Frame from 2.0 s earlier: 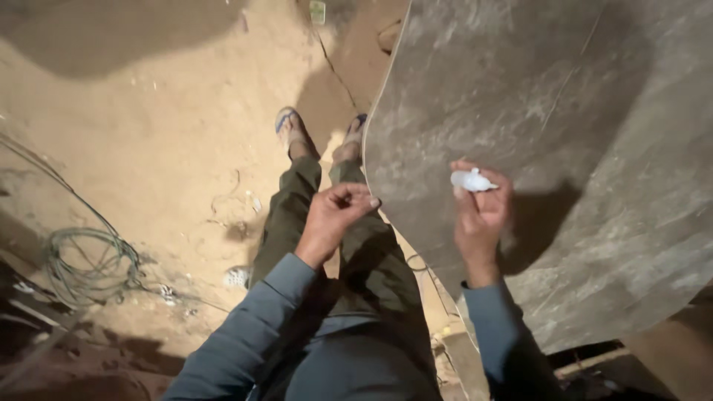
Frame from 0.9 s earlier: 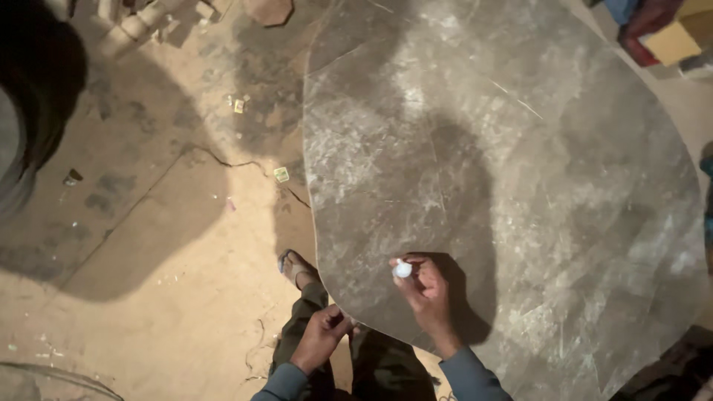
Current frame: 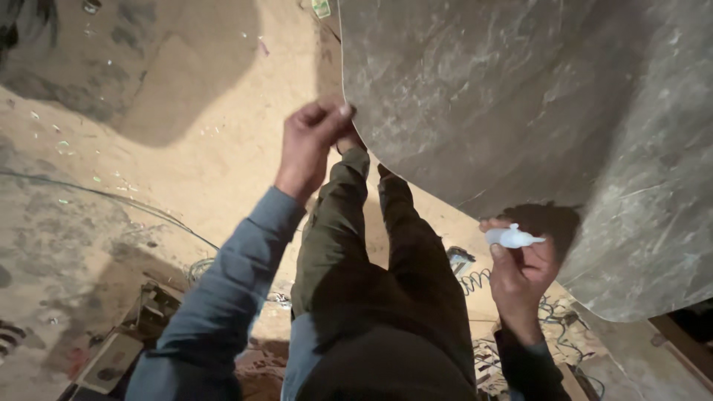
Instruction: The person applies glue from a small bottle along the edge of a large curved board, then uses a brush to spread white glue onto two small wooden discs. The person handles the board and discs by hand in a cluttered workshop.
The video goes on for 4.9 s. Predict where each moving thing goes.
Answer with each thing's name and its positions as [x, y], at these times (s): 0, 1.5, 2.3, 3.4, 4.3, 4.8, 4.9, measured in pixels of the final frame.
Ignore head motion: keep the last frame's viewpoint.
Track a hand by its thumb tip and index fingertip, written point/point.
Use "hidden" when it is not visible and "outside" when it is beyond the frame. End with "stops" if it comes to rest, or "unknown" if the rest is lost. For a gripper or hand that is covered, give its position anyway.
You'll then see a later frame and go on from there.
small white glue bottle: [511, 237] outside outside outside outside outside outside
left hand: [344, 110]/[348, 112] [549, 294]/[547, 295] [598, 332]/[596, 324] outside outside outside outside
right hand: [495, 245]/[510, 233] outside outside outside outside outside outside

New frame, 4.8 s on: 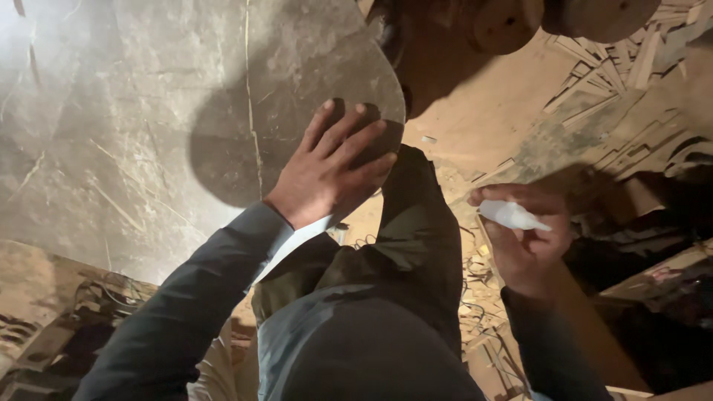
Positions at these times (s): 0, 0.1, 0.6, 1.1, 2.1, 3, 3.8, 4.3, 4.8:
small white glue bottle: [511, 215] [511, 215] [484, 229] [456, 229] outside outside outside outside outside
left hand: [375, 183]/[393, 157] [375, 181]/[394, 156] [379, 185]/[402, 163] [313, 260]/[344, 218] outside outside outside unknown
right hand: [485, 215]/[512, 196] [486, 219]/[512, 198] [461, 232]/[488, 214] [440, 232]/[463, 218] outside outside outside outside outside

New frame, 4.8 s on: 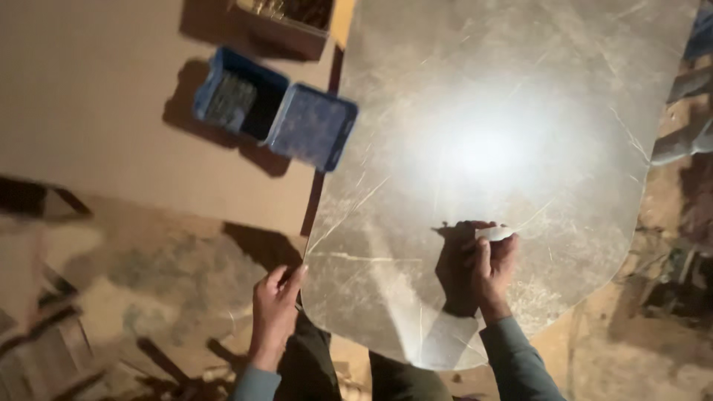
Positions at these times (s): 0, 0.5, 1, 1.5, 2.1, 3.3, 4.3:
small white glue bottle: [495, 233] [465, 237] [465, 272] [592, 370] outside outside outside
left hand: [303, 269]/[300, 281] [255, 242]/[252, 247] unknown
right hand: [484, 240]/[491, 230] [460, 243]/[467, 228] [467, 283]/[466, 266] [578, 367]/[589, 362] outside outside outside

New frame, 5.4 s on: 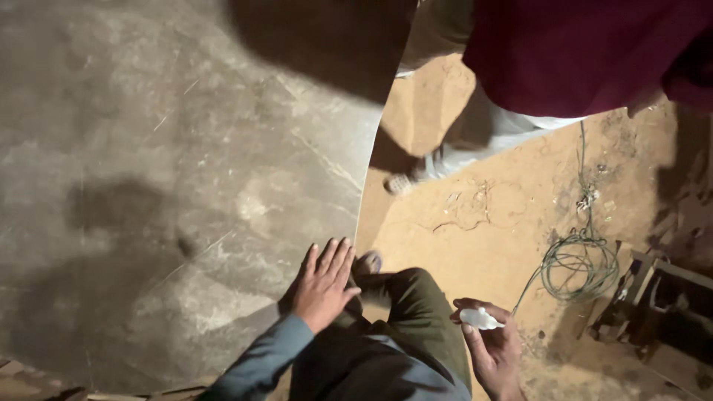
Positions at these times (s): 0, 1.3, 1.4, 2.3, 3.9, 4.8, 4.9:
small white glue bottle: [479, 319] [557, 96] [544, 85] outside [374, 100] outside outside
left hand: [359, 289]/[351, 247] [444, 30]/outside [450, 13]/outside [341, 182]/[299, 173] unknown
right hand: [467, 325]/[477, 309] [546, 110]/[550, 90] [536, 96]/[538, 78] outside [383, 107]/[360, 90] outside outside

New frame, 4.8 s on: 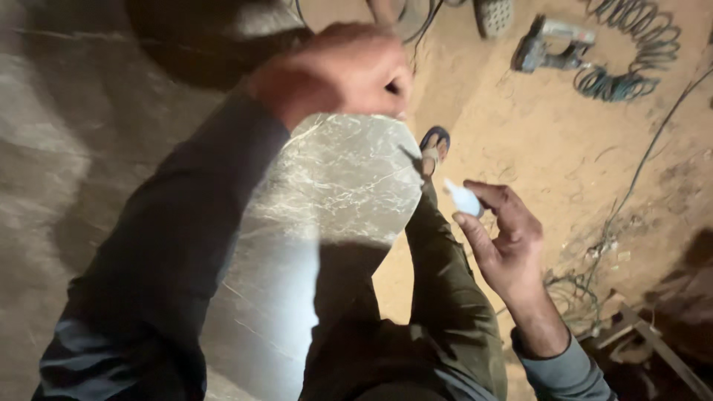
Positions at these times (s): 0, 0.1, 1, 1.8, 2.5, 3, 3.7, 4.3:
small white glue bottle: [463, 199] [451, 191] [425, 188] [433, 183] [435, 177] [430, 166] [430, 156] [426, 150]
left hand: [390, 114]/[391, 106] [393, 110]/[403, 104] [394, 114]/[398, 117] [406, 100]/[406, 104] [427, 4]/outside outside outside outside
right hand: [456, 215]/[467, 189] [444, 207]/[457, 182] [419, 200]/[438, 185] [426, 193]/[443, 187] [427, 187]/[442, 179] [422, 181]/[439, 163] [420, 168]/[437, 164] [416, 154]/[428, 144]

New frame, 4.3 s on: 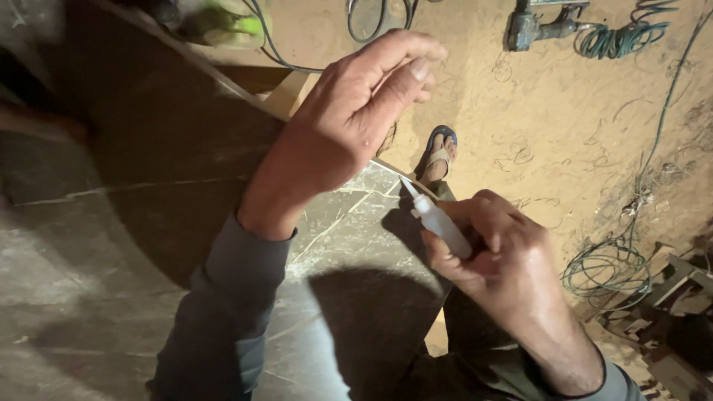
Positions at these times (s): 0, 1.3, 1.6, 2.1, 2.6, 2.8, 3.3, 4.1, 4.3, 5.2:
small white glue bottle: [440, 225] [473, 246] [465, 235] [415, 242] [307, 242] [313, 245] [323, 238] [338, 234] [341, 234] [345, 236]
left hand: [423, 73]/[441, 56] [417, 60]/[437, 44] [420, 53]/[441, 39] [392, 244]/[363, 212] [334, 241]/[324, 220] [339, 236]/[330, 213] [349, 229]/[341, 210] [362, 227]/[353, 208] [366, 228]/[354, 209] [369, 229]/[356, 209]
right hand: [430, 233]/[440, 217] [466, 259]/[482, 243] [455, 248]/[468, 228] [407, 261]/[430, 233] [468, 210]/[452, 175] [453, 212]/[434, 182] [455, 207]/[434, 182] [448, 210]/[432, 179] stops

